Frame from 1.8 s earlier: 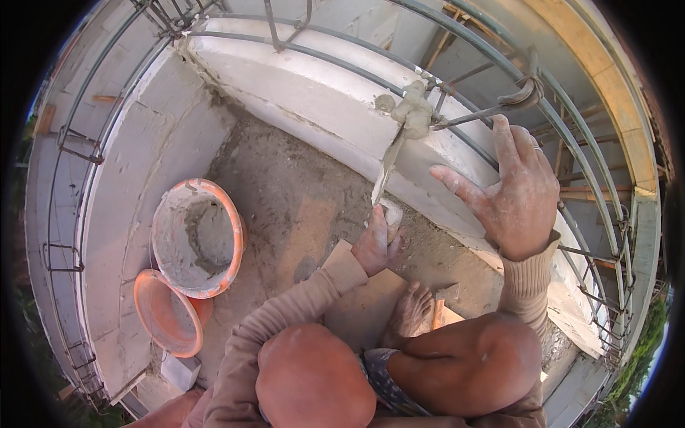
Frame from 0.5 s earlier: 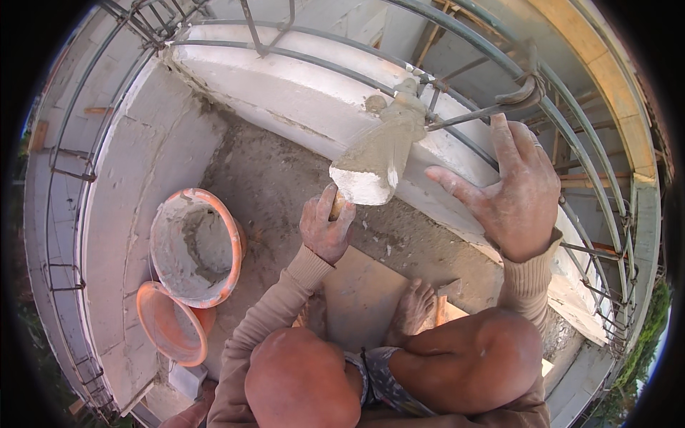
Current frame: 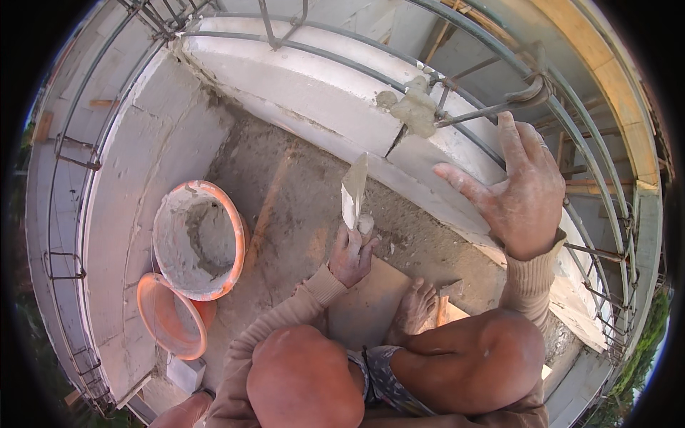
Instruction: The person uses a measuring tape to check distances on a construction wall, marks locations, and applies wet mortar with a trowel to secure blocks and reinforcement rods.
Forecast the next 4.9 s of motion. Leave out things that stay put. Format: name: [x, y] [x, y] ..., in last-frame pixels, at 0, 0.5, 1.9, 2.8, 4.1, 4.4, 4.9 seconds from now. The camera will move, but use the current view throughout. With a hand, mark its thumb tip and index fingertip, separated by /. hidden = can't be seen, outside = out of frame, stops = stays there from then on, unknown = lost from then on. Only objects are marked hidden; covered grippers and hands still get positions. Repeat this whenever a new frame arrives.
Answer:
pointed steel trowel with wooden handle: [354, 214] [349, 235] [291, 240] [262, 198] [278, 251] [272, 263] [344, 242]
orange bucket coated with mortar: [200, 240] [200, 240] [200, 240] [200, 240] [242, 243] [239, 243] [200, 243]
left hand: [374, 242]/[356, 216] [352, 289]/[340, 237] [290, 291]/[284, 236] [194, 271]/[165, 266] [231, 233]/[218, 219] [201, 238]/[192, 226] [153, 238]/[140, 237]
right hand: [448, 170]/[504, 116] [455, 169]/[507, 114] [461, 176]/[515, 138] [301, 237]/[294, 204] [281, 248]/[292, 246] [287, 260]/[298, 268] [366, 259]/[354, 262]

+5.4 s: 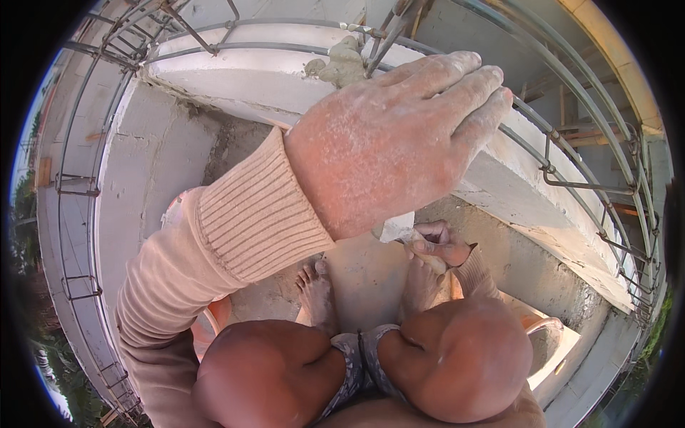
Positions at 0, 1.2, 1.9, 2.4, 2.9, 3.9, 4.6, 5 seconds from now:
pointed steel trowel with wooden handle: [401, 232] [419, 189] [431, 197] [421, 181] [443, 192] [458, 190] [447, 195] [433, 190]
left hand: [444, 142]/[487, 95] [414, 114]/[443, 80] [411, 107]/[416, 102] [407, 102]/[414, 99] [427, 81]/[435, 75] [421, 95]/[436, 84] [419, 99]/[441, 83] [425, 102]/[447, 84]
right hand: [416, 245]/[404, 245] [436, 207]/[408, 223] [444, 220]/[418, 231] [440, 198]/[416, 218] [474, 202]/[441, 224] [482, 206]/[452, 225] [462, 219]/[436, 231] [441, 221]/[423, 229]

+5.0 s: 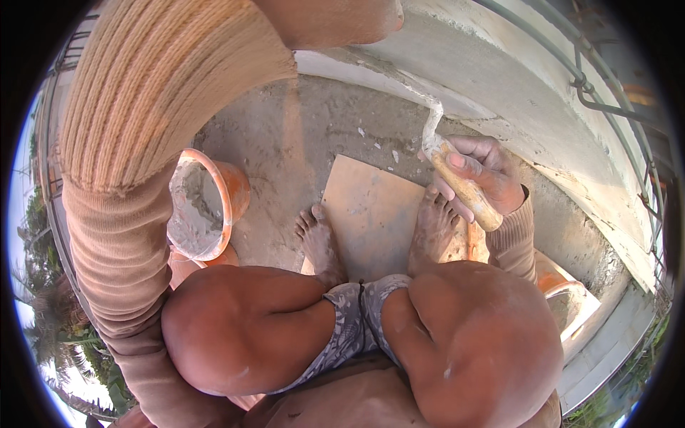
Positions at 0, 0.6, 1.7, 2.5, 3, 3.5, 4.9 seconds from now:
pointed steel trowel with wooden handle: [435, 116] [421, 117] [449, 115] [442, 119] [441, 142] [454, 123] [408, 120]
left hand: outside outside outside outside [389, 11]/outside [386, 7]/outside [389, 0]/outside
right hand: [445, 153]/[426, 163] [425, 171]/[432, 135] [457, 169]/[459, 127] [452, 173]/[451, 136] [447, 183]/[457, 154] [454, 173]/[464, 148] [399, 153]/[413, 137]

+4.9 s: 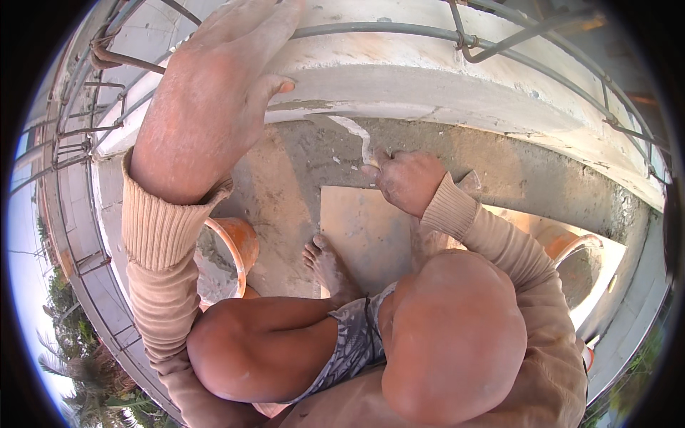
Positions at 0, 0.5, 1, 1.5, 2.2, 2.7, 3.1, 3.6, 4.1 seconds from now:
pointed steel trowel with wooden handle: [364, 139] [388, 149] [396, 161] [363, 187] [266, 236] [262, 233] [249, 212] [282, 220] [301, 241]
orange bucket coated with mortar: [223, 257] [223, 257] [223, 257] [223, 257] [223, 257] [189, 272] [207, 254] [230, 245] [205, 261]
left hand: [271, 69]/outside [273, 71]/outside [273, 82]/[297, 2] [176, 208]/[161, 197] [193, 283]/[191, 280] [182, 270]/[186, 268] [194, 242]/[190, 235] [212, 229]/[202, 217] [194, 247]/[189, 239]
right hand: [364, 172]/[375, 153] [394, 179]/[403, 158] [407, 191]/[414, 177] [389, 222]/[388, 189] [307, 247]/[290, 216] [287, 229]/[277, 200] [272, 198]/[263, 182] [293, 208]/[300, 204] [311, 230]/[319, 231]

